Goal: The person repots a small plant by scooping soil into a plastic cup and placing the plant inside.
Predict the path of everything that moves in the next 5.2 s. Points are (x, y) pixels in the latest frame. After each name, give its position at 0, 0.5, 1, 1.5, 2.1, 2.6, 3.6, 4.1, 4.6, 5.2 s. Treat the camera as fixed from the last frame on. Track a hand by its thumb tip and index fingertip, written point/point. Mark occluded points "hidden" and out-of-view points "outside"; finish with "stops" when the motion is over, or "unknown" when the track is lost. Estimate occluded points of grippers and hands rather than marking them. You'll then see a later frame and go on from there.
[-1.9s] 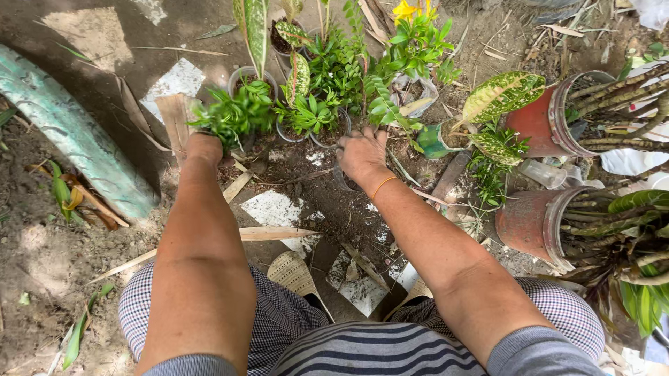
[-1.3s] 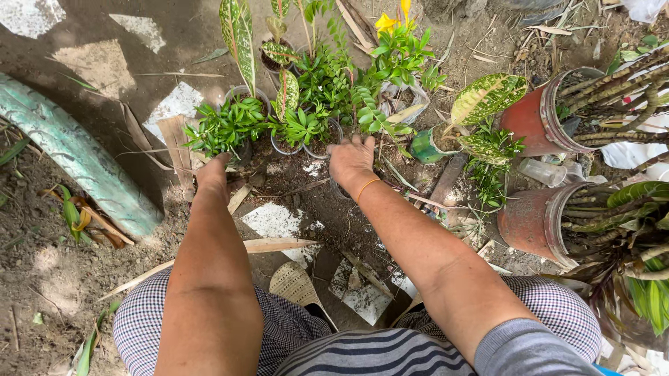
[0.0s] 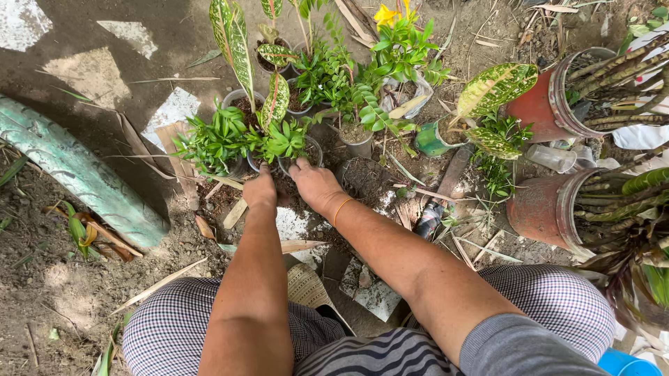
plant with long leafy fronds in a plastic cup: (356, 134) (364, 132) (352, 126) (323, 127) (319, 133) (346, 160) stops
clear plastic cup of dark soil: (360, 179) (360, 179) (360, 179) (360, 179) (360, 179) (360, 179) (359, 188) (365, 182) (358, 183) (389, 199)
digging blade with a black-wrapped handle: (441, 196) (441, 196) (441, 196) (441, 196) (441, 196) (441, 196) (491, 193) (557, 242) (471, 184) (488, 196)
left hand: (263, 166)/(270, 180) (337, 140)/(334, 136) (334, 134)/(326, 131) (306, 129)/(300, 123) (306, 145)/(303, 143) (378, 204)/(377, 177) (384, 201)/(372, 182) (362, 195)/(362, 183) (366, 204)/(352, 189) (406, 227)/(396, 199)
right hand: (303, 179)/(297, 174) (361, 129)/(365, 123) (359, 136)/(360, 134) (336, 130)/(333, 128) (379, 145)/(379, 142) (405, 180)/(400, 185) (500, 211)/(506, 193) (639, 299)/(637, 274) (481, 202)/(497, 190) (495, 211)/(520, 196)

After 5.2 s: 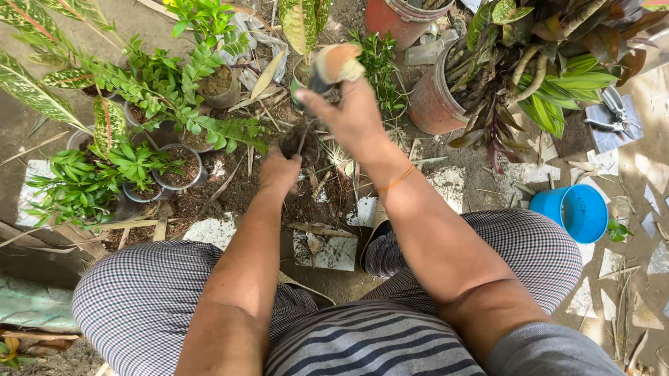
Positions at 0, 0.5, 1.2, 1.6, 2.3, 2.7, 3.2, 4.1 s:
digging blade with a black-wrapped handle: (317, 92) (299, 112) (332, 91) (322, 85) (310, 111) (317, 93) (330, 83) (300, 104)
left hand: (289, 161)/(271, 142) (290, 161)/(269, 144) (271, 154)/(261, 138) (280, 152)/(264, 143) (273, 139)/(267, 136) (272, 146)/(268, 139) (277, 140)/(273, 142) (284, 151)/(279, 157)
right hand: (294, 95)/(311, 70) (289, 128)/(290, 102) (328, 79)/(336, 73) (317, 86)/(327, 70) (304, 110)/(312, 93) (308, 95)/(319, 77) (328, 80)/(339, 69) (285, 102)/(292, 87)

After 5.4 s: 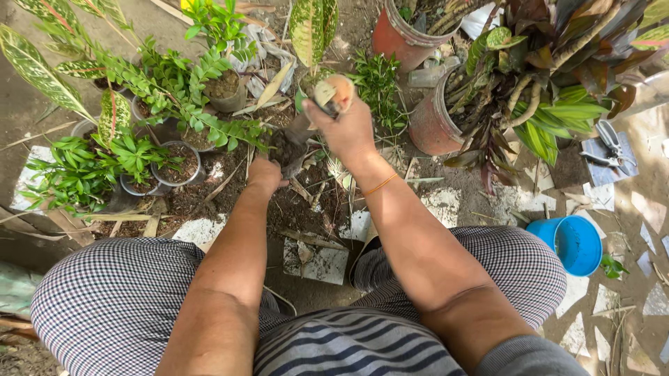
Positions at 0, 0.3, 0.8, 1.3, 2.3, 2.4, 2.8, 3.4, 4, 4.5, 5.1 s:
digging blade with a black-wrapped handle: (316, 111) (322, 104) (312, 105) (297, 113) (309, 118) (319, 112) (315, 104) (309, 106) (310, 109) (312, 111) (307, 120)
left hand: (276, 162)/(271, 156) (288, 174)/(274, 167) (273, 164)/(268, 159) (275, 165)/(267, 158) (285, 171)/(275, 167) (279, 164)/(274, 161) (288, 168)/(275, 163) (278, 160)/(268, 165) stops
right hand: (305, 103)/(314, 93) (309, 99)/(319, 81) (300, 102)/(312, 84) (286, 111)/(295, 93) (289, 116)/(300, 100) (296, 111)/(307, 97) (298, 111)/(307, 96) (294, 110)/(304, 95) (291, 107)/(301, 88) (293, 106)/(304, 89) (289, 122)/(297, 103)

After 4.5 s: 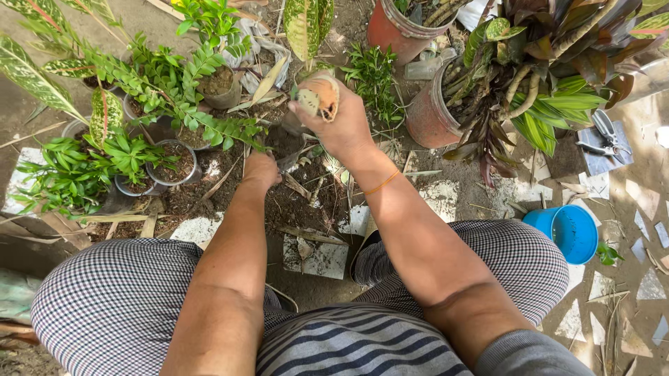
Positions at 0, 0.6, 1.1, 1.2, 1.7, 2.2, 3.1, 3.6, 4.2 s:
digging blade with a black-wrapped handle: (307, 107) (303, 116) (295, 102) (303, 93) (309, 103) (321, 98) (318, 100) (329, 107) (319, 106)
left hand: (269, 156)/(267, 159) (269, 156)/(267, 158) (263, 155)/(268, 156) (261, 156)/(264, 151) (263, 156)/(263, 152) (273, 166)/(264, 164) (267, 147)/(263, 144) (265, 150)/(259, 148) (267, 157)/(263, 149)
right hand: (288, 102)/(299, 84) (284, 118)/(292, 99) (274, 107)/(285, 84) (286, 92)/(295, 72) (294, 99)/(302, 85) (311, 87)/(318, 84) (306, 86)/(317, 56) (344, 71)/(350, 72) (336, 71)/(345, 72)

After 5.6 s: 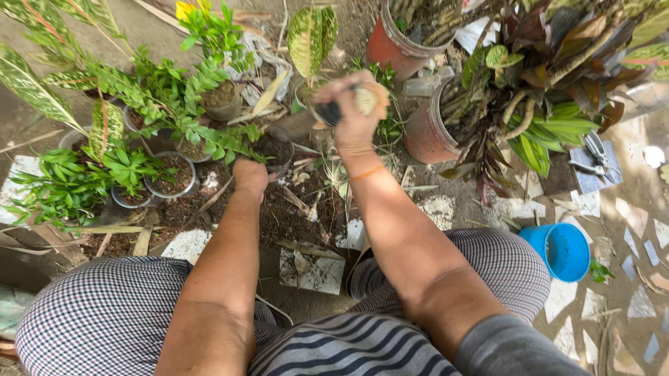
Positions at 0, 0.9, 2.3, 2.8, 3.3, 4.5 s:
digging blade with a black-wrapped handle: (327, 113) (329, 107) (321, 117) (325, 115) (306, 113) (292, 130)
right hand: (339, 86)/(345, 86) (349, 64)/(347, 75) (308, 129)/(317, 107) (315, 122)/(318, 115) (288, 124)/(297, 106) (278, 142)/(288, 121)

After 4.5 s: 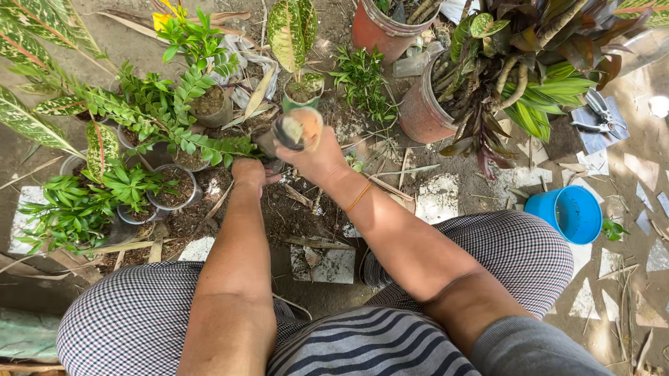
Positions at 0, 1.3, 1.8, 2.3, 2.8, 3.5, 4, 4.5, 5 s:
digging blade with a black-wrapped handle: (287, 134) (302, 110) (301, 112) (304, 106) (312, 102) (294, 114) (301, 102) (306, 111) (313, 110)
left hand: (253, 162)/(257, 160) (264, 148)/(264, 152) (266, 155)/(274, 161) (263, 158)/(268, 158) (260, 156)/(266, 157) (259, 156)/(263, 157) (257, 160)/(263, 161) (257, 156)/(261, 155) (252, 156)/(253, 153)
right hand: (275, 147)/(282, 125) (295, 126)/(299, 111) (291, 131)/(296, 118) (297, 121)/(303, 103) (299, 114)/(301, 102) (284, 133)/(288, 117) (286, 116)/(291, 106) (295, 128)/(298, 110) (299, 121)/(304, 109)

